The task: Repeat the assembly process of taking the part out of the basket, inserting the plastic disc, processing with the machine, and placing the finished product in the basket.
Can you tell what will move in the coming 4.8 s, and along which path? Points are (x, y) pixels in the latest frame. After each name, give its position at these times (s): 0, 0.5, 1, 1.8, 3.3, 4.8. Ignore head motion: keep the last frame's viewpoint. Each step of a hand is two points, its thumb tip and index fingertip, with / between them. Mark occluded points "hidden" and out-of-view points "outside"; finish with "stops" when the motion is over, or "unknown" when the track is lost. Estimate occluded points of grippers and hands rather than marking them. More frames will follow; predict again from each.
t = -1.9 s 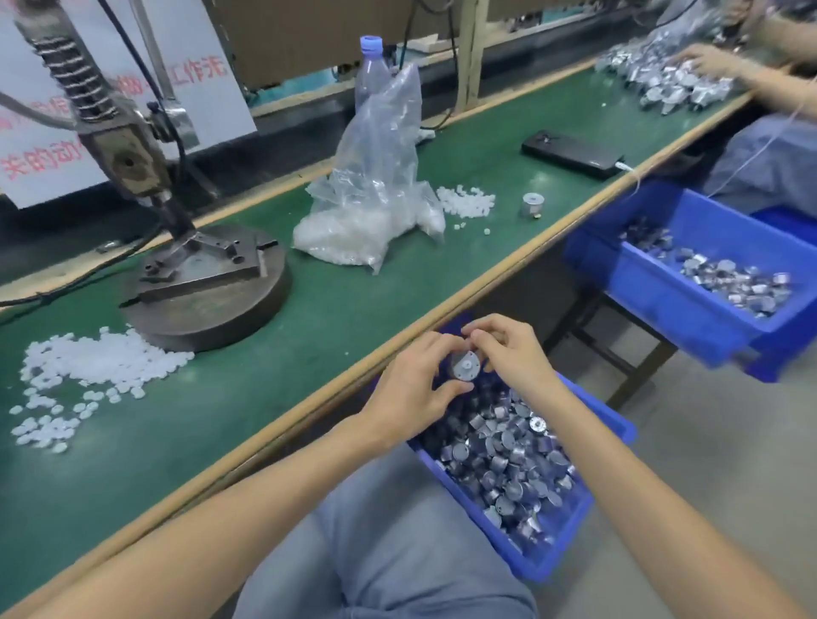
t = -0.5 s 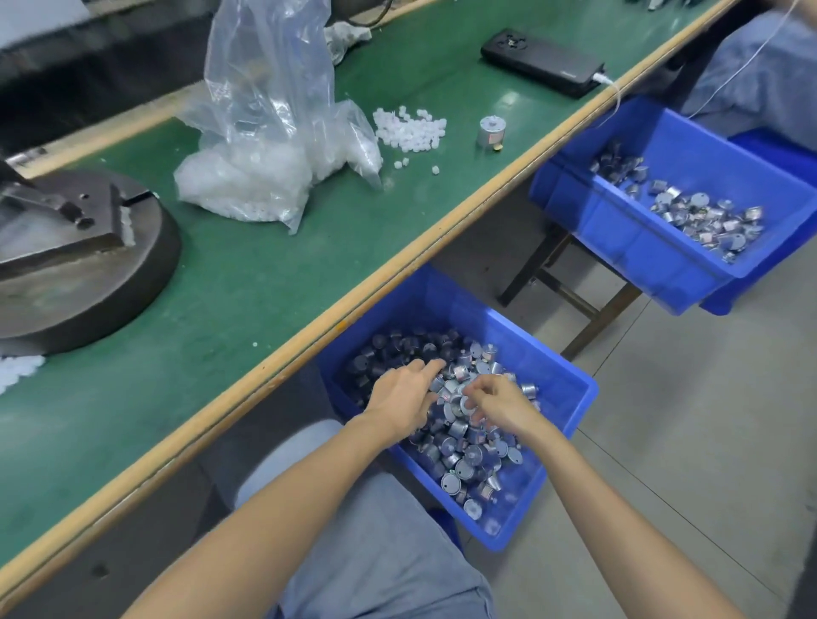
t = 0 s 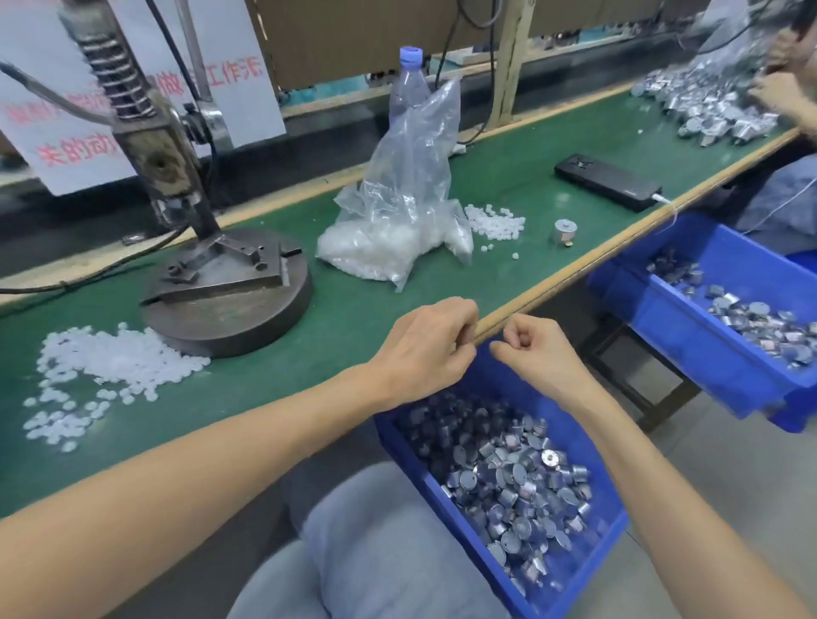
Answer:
small silver cylindrical motor: hidden hidden hidden hidden (173, 366) (178, 393)
left hand: (460, 342)/(459, 339) outside outside outside (162, 402)/(169, 388) (124, 432)/(131, 394)
right hand: (496, 350)/(521, 351) (154, 257)/(175, 247) outside outside (167, 374)/(155, 357) (175, 405)/(160, 391)

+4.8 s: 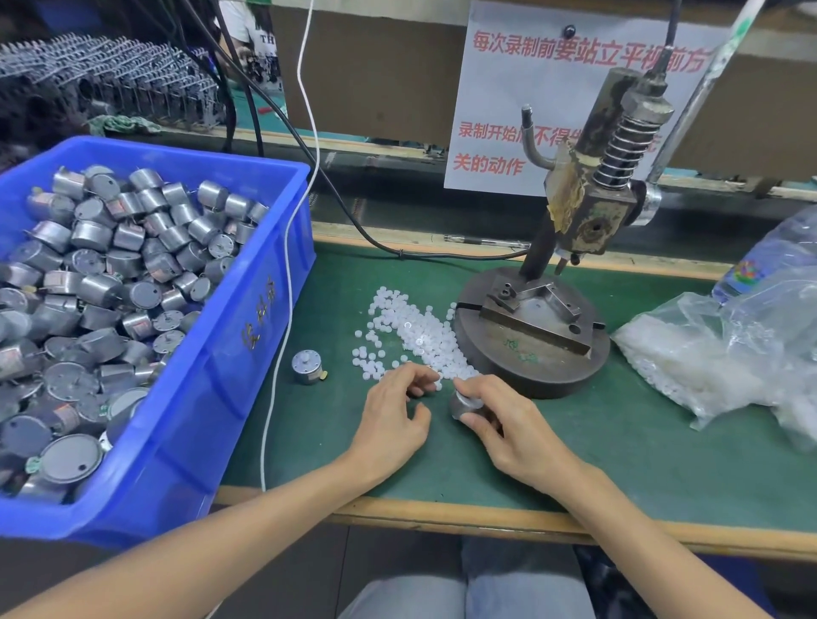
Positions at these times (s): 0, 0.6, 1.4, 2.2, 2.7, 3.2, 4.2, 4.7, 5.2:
small silver cylindrical motor: (467, 402) (466, 393) (541, 299) (542, 299) (543, 298) (543, 299) (809, 617) hidden hidden
metal hand press lever: (703, 87) (703, 87) (703, 87) (804, 148) (805, 105) (722, 86) stops
small white plastic disc: hidden hidden (544, 292) (544, 291) (546, 290) (545, 292) (811, 614) hidden hidden
left hand: (415, 406)/(437, 381) (430, 410)/(448, 381) (556, 304)/(547, 280) (556, 306)/(538, 281) (558, 303)/(541, 281) (558, 306)/(545, 286) outside outside outside/(750, 615)
right hand: (461, 412)/(454, 391) (461, 397)/(458, 383) (595, 351)/(583, 335) (792, 106)/outside (780, 89)/(815, 67) (555, 321)/(560, 310) outside/(796, 596) outside outside

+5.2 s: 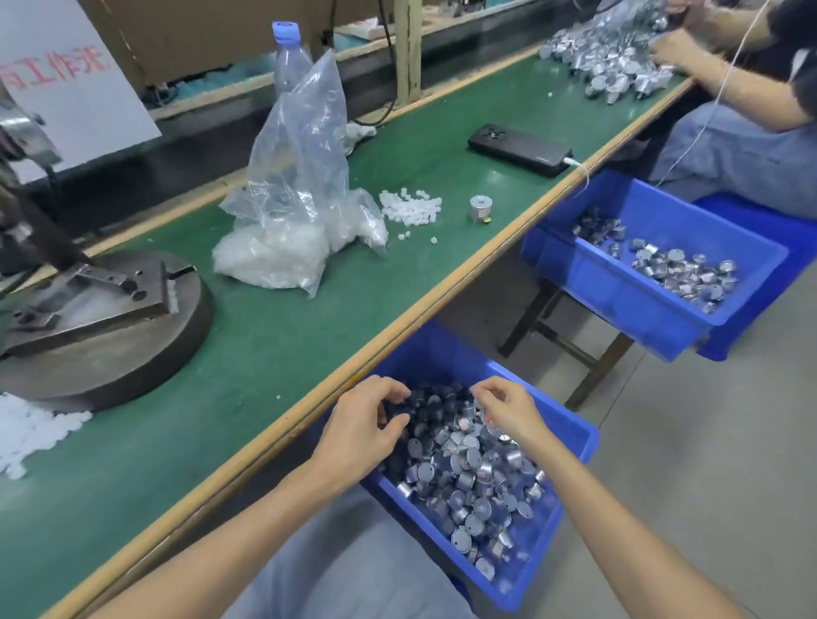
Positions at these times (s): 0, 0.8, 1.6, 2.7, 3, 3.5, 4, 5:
small silver cylindrical motor: hidden hidden hidden outside outside (11, 428) (29, 462) (45, 465)
left hand: (405, 414)/(410, 395) outside unknown
right hand: (477, 391)/(470, 397) (16, 285)/(5, 306) outside outside outside outside (35, 470)/outside (41, 475)/(13, 466)

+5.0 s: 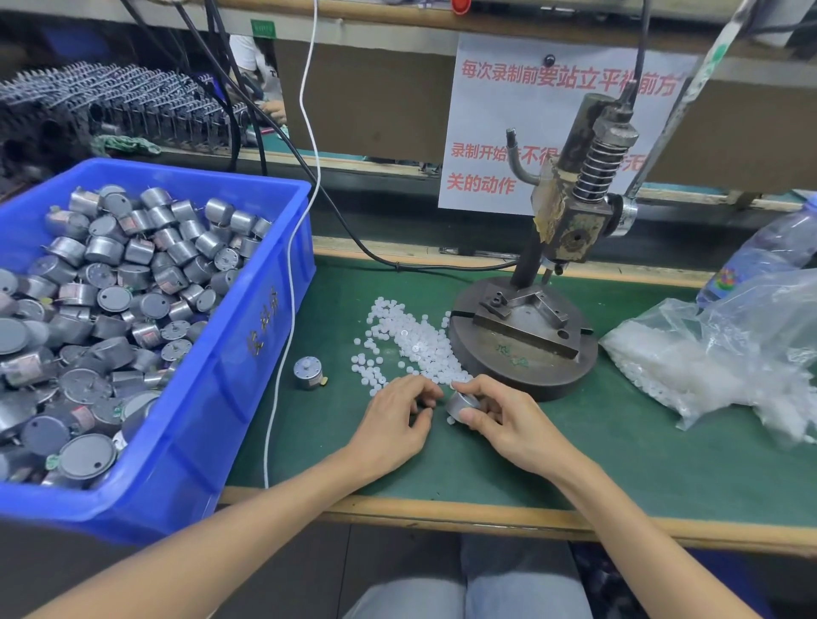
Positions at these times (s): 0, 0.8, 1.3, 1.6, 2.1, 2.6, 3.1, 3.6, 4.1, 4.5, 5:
small silver cylindrical motor: (462, 405) (454, 412) (498, 365) (534, 319) (533, 304) (532, 303) (531, 304) (543, 321) (680, 475) outside outside
metal hand press lever: (689, 96) (689, 96) (689, 96) (689, 96) (689, 96) (745, 100) (754, 179) (665, 113) stops
small white plastic disc: (451, 420) hidden hidden (537, 313) (537, 296) (537, 296) (536, 297) (547, 314) (687, 471) outside outside
left hand: (426, 407)/(440, 396) (425, 407)/(440, 401) (493, 384)/(510, 349) (537, 324)/(539, 308) (534, 304)/(528, 284) (538, 301)/(529, 284) (535, 302)/(526, 285) (552, 329)/(544, 309) (690, 495)/(689, 466) outside outside
right hand: (457, 409)/(447, 390) (453, 421)/(440, 396) (504, 341)/(481, 365) (549, 311)/(530, 316) (571, 303)/(557, 286) (732, 82)/(744, 83) (741, 159)/(749, 156) (606, 340)/(601, 326) (704, 483)/(690, 466) outside outside

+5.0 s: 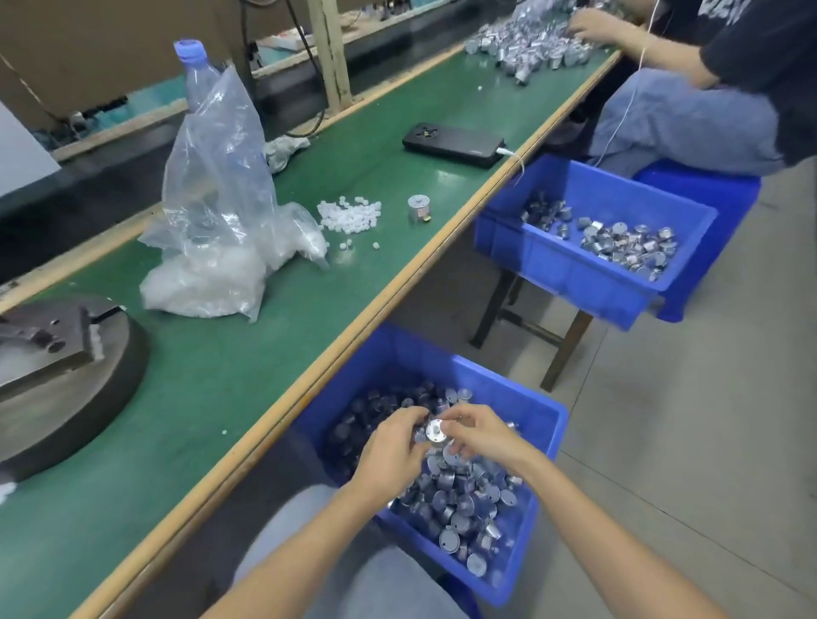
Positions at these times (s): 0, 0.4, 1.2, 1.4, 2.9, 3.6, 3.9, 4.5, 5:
left hand: (427, 439)/(430, 411) (379, 433)/(387, 412) (370, 368)/(380, 339) (259, 341)/(269, 308) outside unknown
right hand: (440, 425)/(435, 423) (450, 430)/(445, 427) (440, 318)/(424, 319) (356, 284)/(334, 288) unknown

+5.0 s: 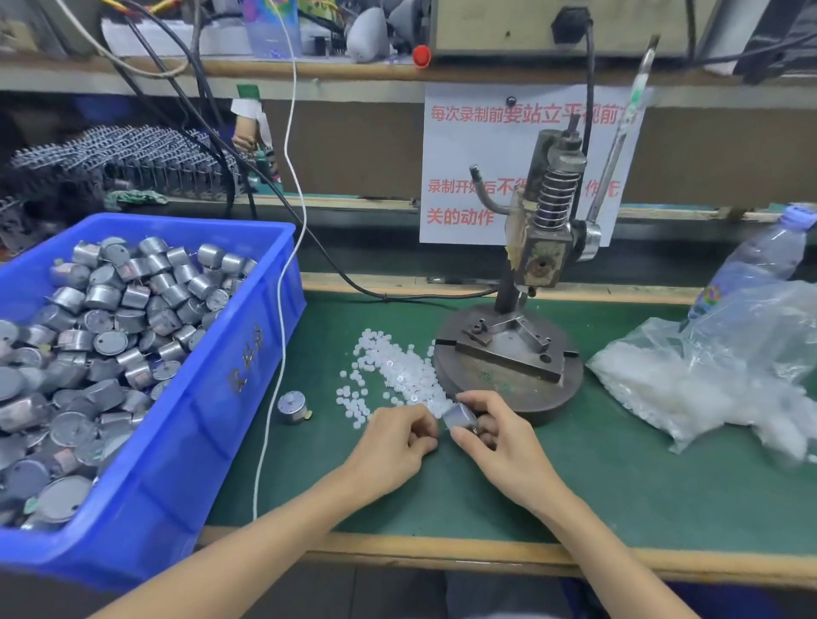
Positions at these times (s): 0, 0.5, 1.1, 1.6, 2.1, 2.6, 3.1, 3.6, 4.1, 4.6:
small silver cylindrical motor: (460, 419) (445, 433) (436, 443) (438, 440) (504, 355) (513, 329) stops
metal hand press lever: (622, 131) (622, 131) (622, 131) (622, 131) (622, 131) (622, 131) (619, 138) (700, 185) (692, 167) (632, 127)
small white plastic disc: hidden (431, 453) hidden hidden (506, 350) (515, 324) stops
left hand: (433, 435)/(437, 437) (431, 458)/(432, 415) (423, 457)/(424, 434) (428, 457)/(433, 428) (519, 365)/(515, 334) (530, 337)/(511, 309) (531, 334)/(513, 315) stops
right hand: (451, 429)/(453, 403) (442, 439)/(437, 424) (435, 450)/(427, 430) (436, 447)/(434, 431) (526, 371)/(523, 357) (577, 307)/(570, 297) (633, 104)/(676, 75) (693, 155)/(687, 176) (691, 137)/(684, 154) (594, 321)/(580, 304)

